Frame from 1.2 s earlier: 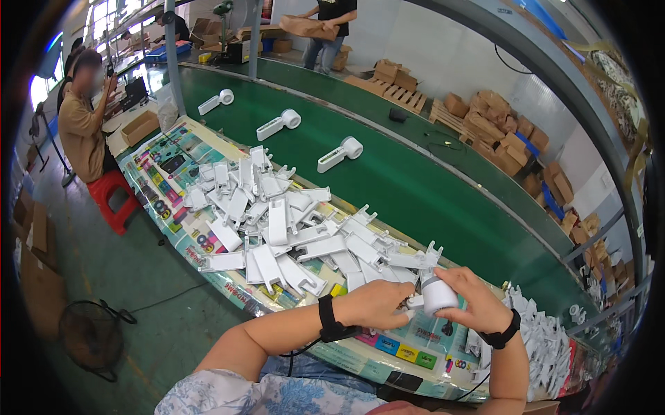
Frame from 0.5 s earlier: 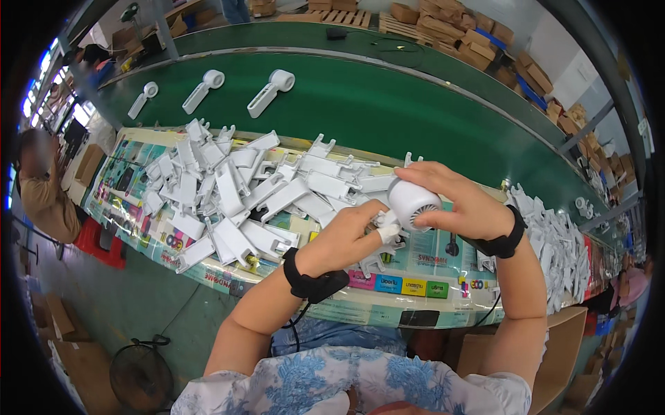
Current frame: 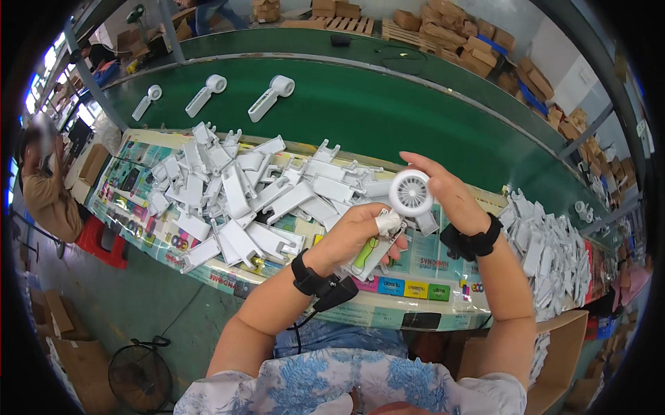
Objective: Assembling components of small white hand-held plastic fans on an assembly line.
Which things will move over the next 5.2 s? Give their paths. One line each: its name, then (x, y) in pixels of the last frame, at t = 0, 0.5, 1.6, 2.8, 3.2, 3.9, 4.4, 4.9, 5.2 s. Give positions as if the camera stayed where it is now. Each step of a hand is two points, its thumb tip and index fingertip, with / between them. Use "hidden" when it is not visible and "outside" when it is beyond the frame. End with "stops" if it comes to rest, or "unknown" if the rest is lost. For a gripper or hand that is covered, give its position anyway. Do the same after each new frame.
white hand-held fan: (395, 216) (370, 186) (349, 185) (342, 174) (346, 173) (341, 107) (370, 104) (341, 104) (315, 106)
white plastic handle cover: hidden (423, 196) (374, 203) (376, 190) (377, 187) (342, 128) hidden hidden hidden
left hand: (393, 222)/(402, 226) (370, 191)/(381, 184) (358, 191)/(365, 177) (349, 173)/(351, 160) (352, 170)/(353, 160) (348, 103)/(344, 109) (369, 113)/(363, 106) (363, 127)/(357, 103) (337, 307)/(350, 289)
right hand: (424, 188)/(410, 159) (430, 211)/(433, 188) (373, 212)/(375, 173) (392, 198)/(389, 205) (383, 207)/(391, 202) (401, 196)/(407, 188) (411, 210)/(411, 203) (431, 187)/(429, 179) (449, 175)/(444, 166)

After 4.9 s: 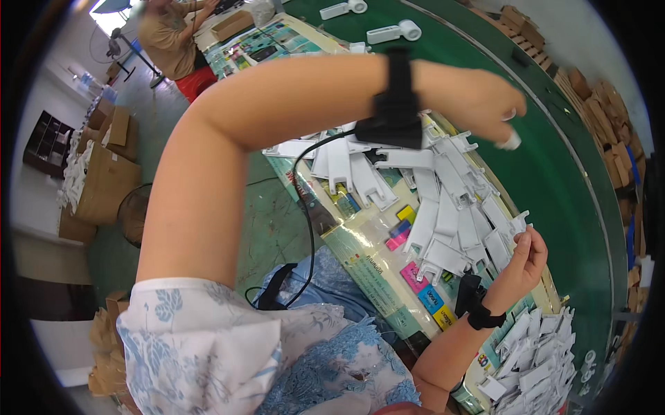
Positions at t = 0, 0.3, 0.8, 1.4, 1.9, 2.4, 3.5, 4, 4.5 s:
white hand-held fan: (492, 107) (470, 90) stops
left hand: (510, 139)/(513, 113) (376, 282)/(399, 274) (425, 407)/outside (390, 350)/(484, 372) (382, 368)/(433, 397) outside (277, 314)/(310, 393) (414, 385)/outside (446, 368)/outside
right hand: (526, 238)/(528, 230) (544, 240)/(546, 229) (544, 253)/(545, 242) (536, 250)/(537, 239) (538, 240)/(536, 230) (534, 243)/(534, 235) (535, 239)/(534, 231) stops

